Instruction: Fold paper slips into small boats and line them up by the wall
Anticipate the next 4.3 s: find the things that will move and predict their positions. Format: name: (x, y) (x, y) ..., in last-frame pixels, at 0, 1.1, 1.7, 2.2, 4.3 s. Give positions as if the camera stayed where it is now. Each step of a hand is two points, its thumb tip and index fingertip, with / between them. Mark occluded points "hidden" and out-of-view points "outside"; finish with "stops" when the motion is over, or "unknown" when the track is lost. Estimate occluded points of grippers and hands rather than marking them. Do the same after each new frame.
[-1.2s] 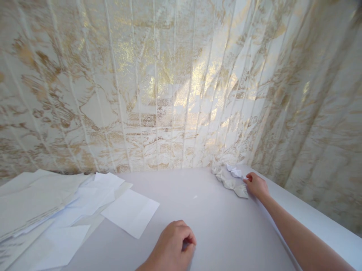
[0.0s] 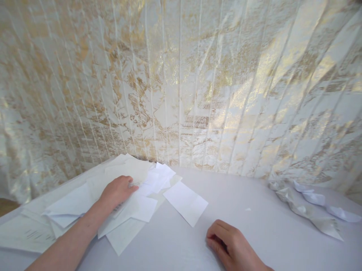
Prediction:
cream paper slip with handwriting: (110, 179) (199, 229) (210, 251) (220, 249) (217, 258)
left hand: (136, 185)/(133, 183) (181, 201)/(178, 205) (193, 230)/(187, 203) (203, 270)/(214, 267) unknown
right hand: (212, 239)/(210, 247) (237, 248)/(226, 204) (230, 265)/(222, 268) outside/(230, 248) (219, 243)/(227, 261)

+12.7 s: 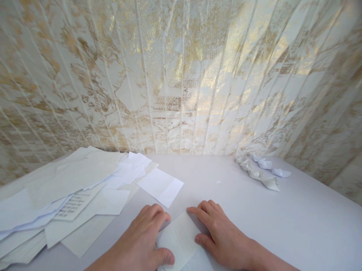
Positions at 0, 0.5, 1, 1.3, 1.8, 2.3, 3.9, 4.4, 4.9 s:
cream paper slip with handwriting: (180, 239) (179, 240) (181, 238) (180, 240) (183, 238) (179, 237) (180, 225) stops
left hand: (164, 249)/(171, 229) (160, 262)/(171, 220) (160, 259)/(175, 224) (161, 260)/(174, 225) (159, 260)/(170, 237) (174, 227)/(174, 225) (172, 253)/(187, 235) (171, 250)/(187, 232) (172, 249)/(186, 232)
right hand: (201, 237)/(188, 216) (191, 257)/(191, 232) (191, 259)/(187, 211) (188, 263)/(182, 226) (192, 259)/(188, 205) (200, 237)/(189, 238) (195, 222)/(194, 230) (195, 222)/(194, 230) (197, 219)/(198, 223)

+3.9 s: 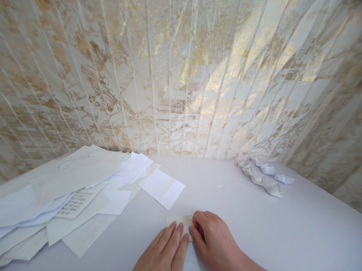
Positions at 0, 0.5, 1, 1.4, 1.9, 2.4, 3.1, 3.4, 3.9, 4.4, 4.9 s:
left hand: (172, 257)/(187, 239) (171, 254)/(187, 236) (172, 253)/(186, 236) (171, 252)/(186, 237) (172, 254)/(186, 238) (177, 254)/(188, 239) (170, 248)/(178, 240) unknown
right hand: (196, 226)/(195, 234) (196, 226)/(195, 234) (198, 223)/(199, 227) (196, 221)/(199, 227) (197, 231)/(200, 234) (201, 234)/(191, 228) (198, 233)/(189, 227) (199, 234)/(191, 217) (201, 240)/(192, 228) (196, 242)/(191, 252) (191, 247)/(188, 251)

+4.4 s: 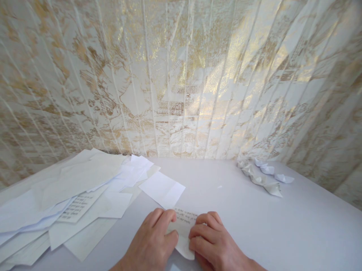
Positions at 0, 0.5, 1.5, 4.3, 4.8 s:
cream paper slip with handwriting: (183, 232) (182, 230) (182, 227) stops
left hand: (166, 232)/(171, 247) (169, 258)/(171, 260) (173, 238)/(174, 249) unknown
right hand: (197, 244)/(191, 255) (192, 249)/(189, 253) (190, 234)/(193, 241) (200, 237)/(195, 238) (200, 237)/(196, 237)

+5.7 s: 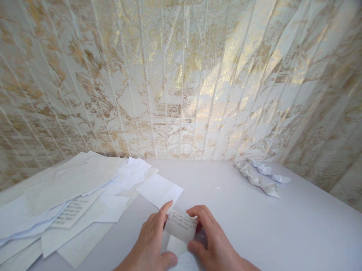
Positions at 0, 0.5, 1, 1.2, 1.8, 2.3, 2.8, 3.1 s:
cream paper slip with handwriting: (180, 227) (187, 230) (184, 230) (185, 243) (182, 241) (182, 242) (181, 239) (181, 238)
left hand: (162, 256)/(169, 205) (177, 239)/(171, 240) (180, 238)/(173, 242) (180, 242)/(177, 234) (168, 251)/(174, 260) outside/(170, 270) (168, 255)/(169, 260) (170, 246)/(170, 255)
right hand: (202, 248)/(187, 219) (186, 246)/(190, 235) (187, 238)/(186, 241) (191, 239)/(190, 244) (188, 247)/(191, 260) (196, 266)/(189, 261) (197, 263)/(191, 265) (194, 256)/(191, 261)

